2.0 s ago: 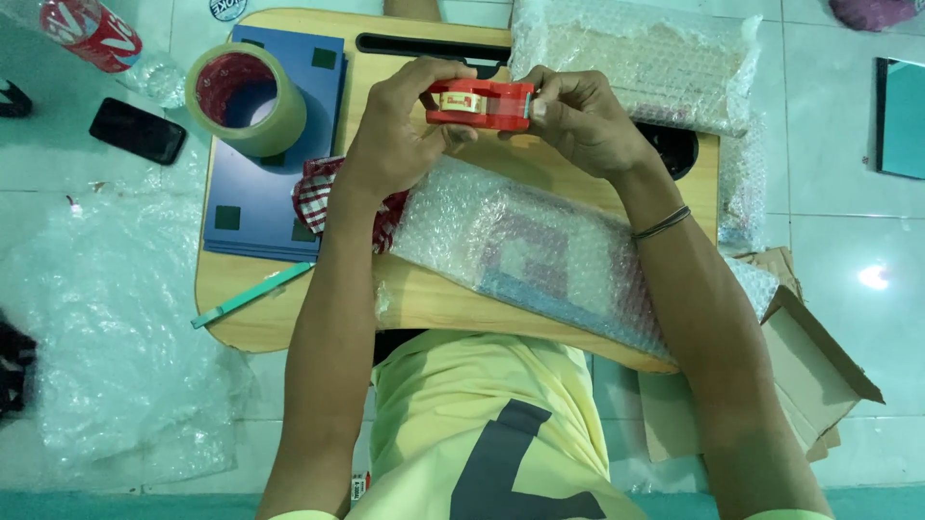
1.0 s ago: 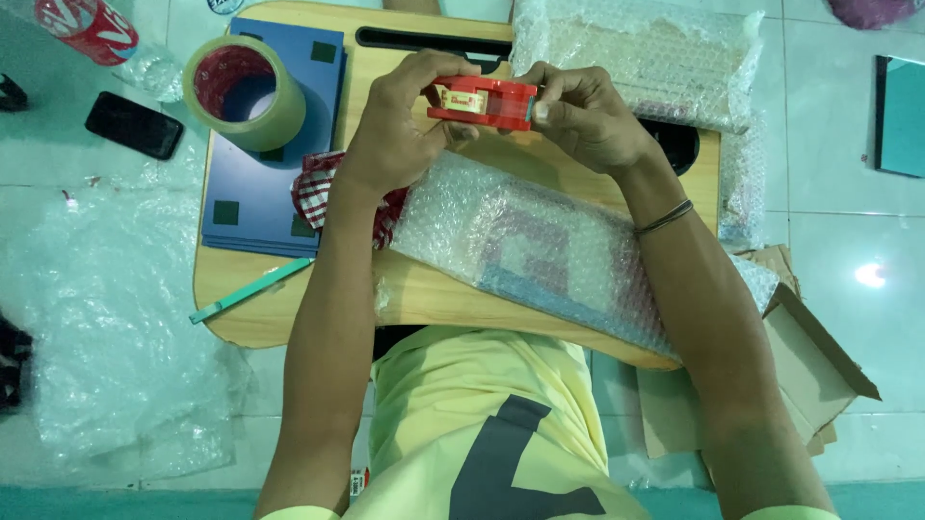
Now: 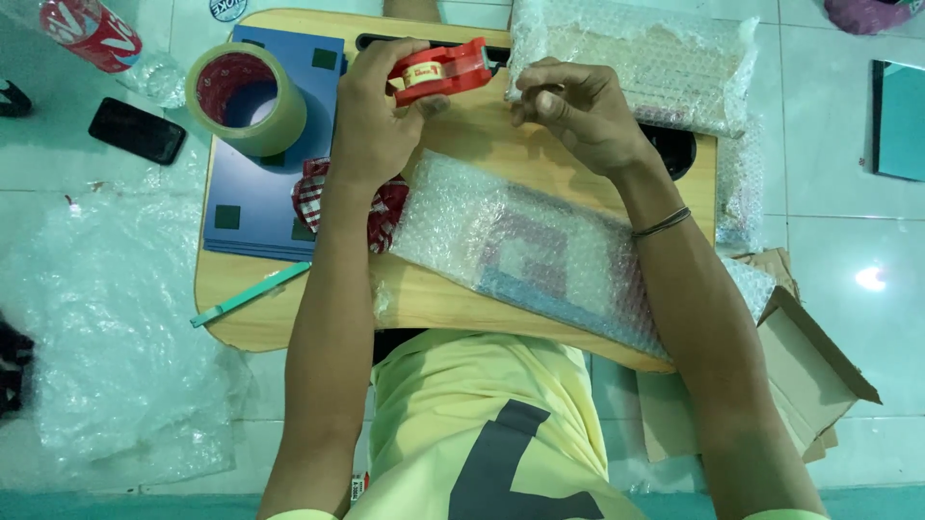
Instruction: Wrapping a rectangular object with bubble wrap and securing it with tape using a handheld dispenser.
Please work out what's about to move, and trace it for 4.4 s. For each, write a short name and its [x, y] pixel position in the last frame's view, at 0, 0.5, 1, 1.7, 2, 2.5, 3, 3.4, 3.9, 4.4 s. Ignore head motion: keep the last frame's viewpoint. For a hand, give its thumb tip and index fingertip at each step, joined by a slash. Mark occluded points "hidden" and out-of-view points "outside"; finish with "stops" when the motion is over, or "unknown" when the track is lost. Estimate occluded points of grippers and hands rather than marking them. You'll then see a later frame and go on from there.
red tape dispenser: [441, 72] [445, 95] [456, 115] stops
bubble-wrapped maroon and blue box: [556, 257] [556, 257] [556, 257] [576, 273] [577, 273] [576, 272] [578, 273] [579, 284] [590, 290] [605, 285]
left hand: [457, 102]/[426, 45] [449, 134]/[426, 60] [484, 101]/outside [599, 337]/[602, 300] [587, 335]/[597, 307] [586, 339]/[593, 316] [590, 348]/[592, 322] [585, 343]/[583, 335] [593, 326]/[595, 341] [623, 325]/[636, 335]
right hand: [540, 107]/[528, 85] [525, 106]/[516, 83] [568, 97]/outside [599, 350]/[639, 329] [594, 348]/[633, 336] [602, 346]/[631, 337] [587, 354]/[623, 323] [600, 355]/[616, 331] [636, 358]/[632, 362] [670, 342]/[683, 348]

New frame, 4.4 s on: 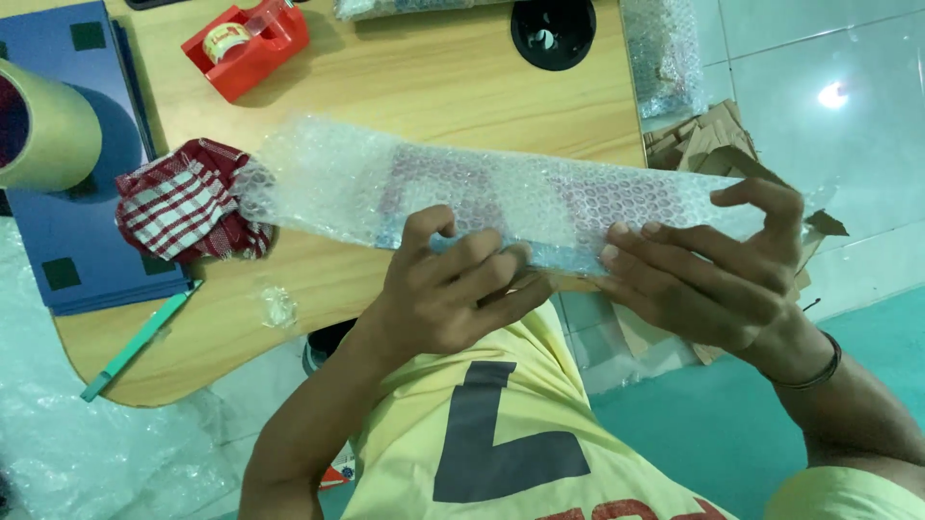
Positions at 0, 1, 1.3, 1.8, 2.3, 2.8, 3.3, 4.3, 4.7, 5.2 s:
red tape dispenser: [247, 48] [247, 48] [247, 48] [247, 48] [247, 48] [247, 48] [247, 48] [281, 38] [296, 44] [290, 31]
bubble-wrapped maroon and blue box: [520, 207] [520, 204] [519, 201] [520, 200] [521, 185] [512, 166] [499, 162] stops
left hand: [535, 261]/[548, 273] [538, 254]/[528, 259] [539, 254]/[547, 256] [549, 248]/[548, 253] [527, 240]/[510, 261] [494, 232]/[479, 256] [349, 187]/[306, 183] [309, 86]/outside [305, 69]/outside [286, 63]/outside
right hand: [600, 256]/[610, 266] [608, 247]/[623, 249] [604, 249]/[621, 252] [603, 245]/[616, 249] [602, 230]/[655, 216] [580, 243]/[603, 222] [642, 193]/[649, 179] [322, 16]/outside [324, 39]/[315, 19] [327, 26]/[346, 27]

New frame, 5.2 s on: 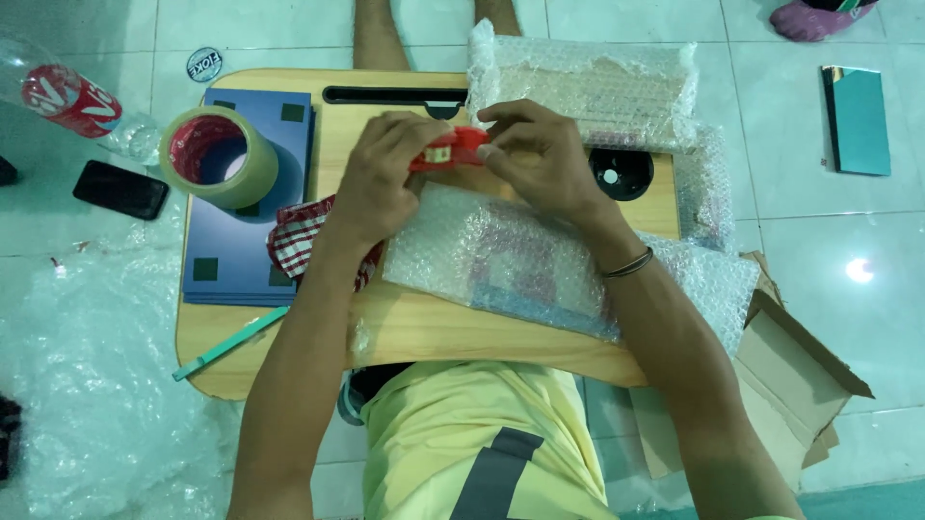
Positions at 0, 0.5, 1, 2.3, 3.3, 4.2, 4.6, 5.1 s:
red tape dispenser: [452, 149] [440, 148] [446, 154] [449, 156] [447, 160] [444, 158] [419, 140] [408, 145]
left hand: [435, 167]/[450, 129] [433, 170]/[436, 117] [439, 178]/[436, 126] [441, 179]/[443, 126] [443, 182]/[441, 140] [442, 176]/[447, 143] [397, 172]/[408, 101] [409, 165]/[409, 104]
right hand: [478, 150]/[487, 153] [500, 132]/[492, 154] [505, 147]/[504, 162] [493, 160]/[498, 166] [494, 161]/[507, 167] [502, 137]/[525, 150] [523, 128]/[512, 138] [552, 174]/[548, 154]

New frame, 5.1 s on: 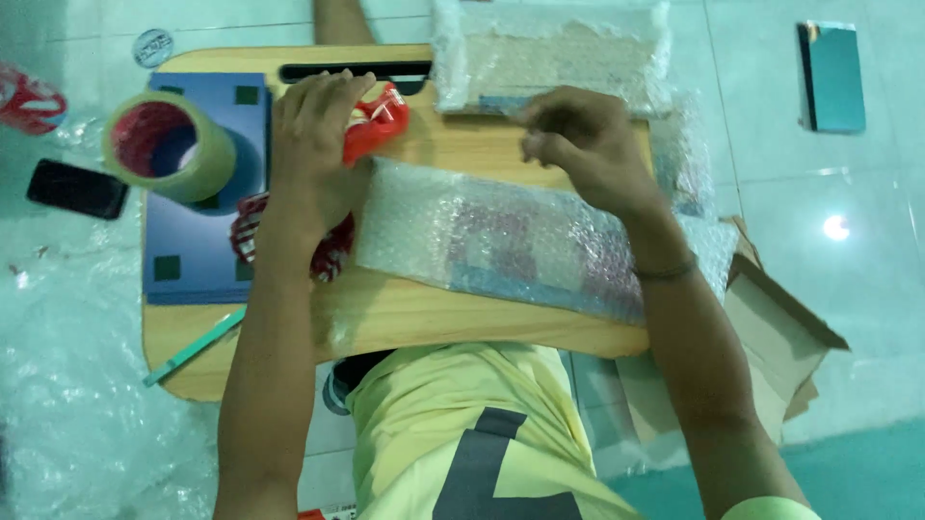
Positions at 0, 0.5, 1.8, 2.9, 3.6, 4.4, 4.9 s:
bubble-wrapped maroon and blue box: [542, 246] [565, 232] [527, 215] [522, 207] [519, 238] [555, 265] [616, 251]
left hand: [376, 145]/[368, 78] [639, 285]/[659, 248] [605, 265]/[643, 228] [607, 257]/[659, 237] [628, 273]/[683, 257] [648, 309]/[701, 267] [662, 333]/[678, 303]
right hand: [526, 145]/[520, 123] [683, 301]/[682, 269] [668, 283]/[657, 269] [660, 290]/[646, 275] [650, 290]/[661, 278] [641, 300]/[656, 274] [786, 332]/[727, 260]

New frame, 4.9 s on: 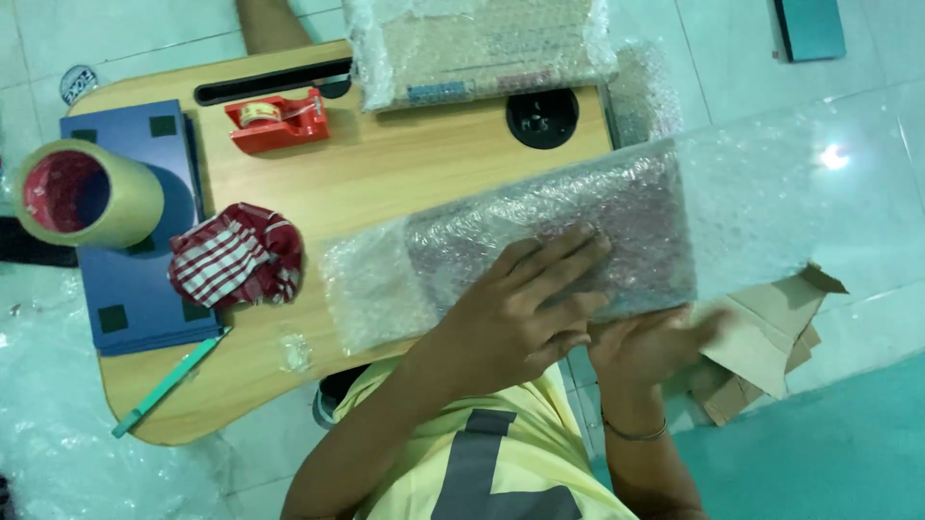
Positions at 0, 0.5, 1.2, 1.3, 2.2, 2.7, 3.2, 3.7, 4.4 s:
bubble-wrapped maroon and blue box: [549, 243] [593, 235] [538, 241] [522, 237] [432, 255] [445, 240] [457, 270] [456, 274] [471, 273]
left hand: [583, 336]/[596, 302] [404, 315]/[360, 241] [446, 334]/[449, 294] [419, 304]/[420, 280] [372, 190]/[406, 176] [360, 167]/[378, 180] [379, 186]/[389, 156] [371, 189]/[397, 170] [380, 221]/[415, 195]
right hand: [725, 314]/[663, 239] [765, 235]/[748, 191] [693, 248]/[679, 209] [683, 256]/[649, 208] [438, 202]/[455, 218] [437, 122]/[432, 106] [460, 153]/[432, 150] [470, 146]/[450, 153] [484, 177]/[485, 170]

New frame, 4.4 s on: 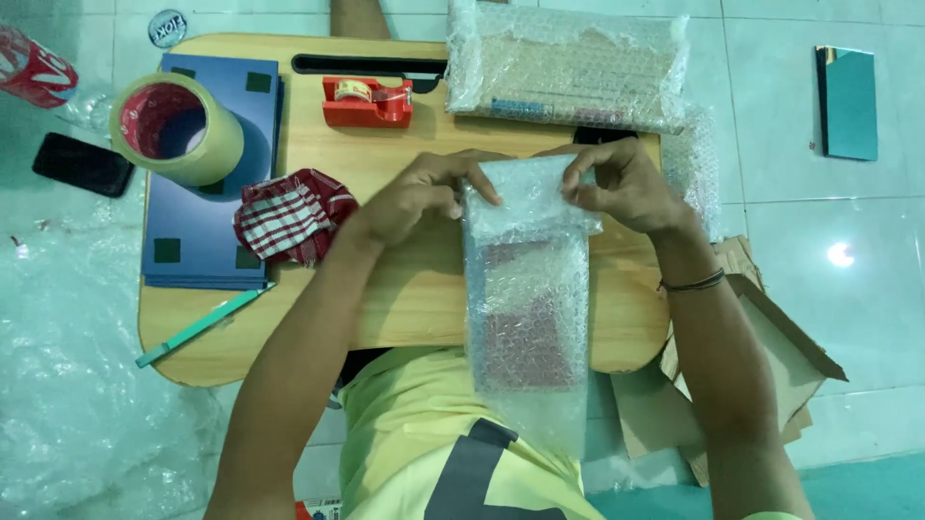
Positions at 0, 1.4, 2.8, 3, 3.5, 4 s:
red tape dispenser: [367, 104] [367, 104] [553, 201] [552, 212] [555, 219] [565, 231]
bubble-wrapped maroon and blue box: [528, 282] [534, 308] [535, 319] [536, 318] [537, 318] [543, 330]
left hand: [455, 216]/[495, 199] [513, 228]/[505, 212] [555, 243]/[558, 177] [555, 250]/[560, 193] [555, 251]/[566, 199] [560, 254]/[564, 209]
right hand: [556, 197]/[559, 191] [576, 229]/[546, 217] [550, 228]/[557, 190] [560, 232]/[554, 183] [577, 243]/[585, 231] [601, 249]/[614, 267]

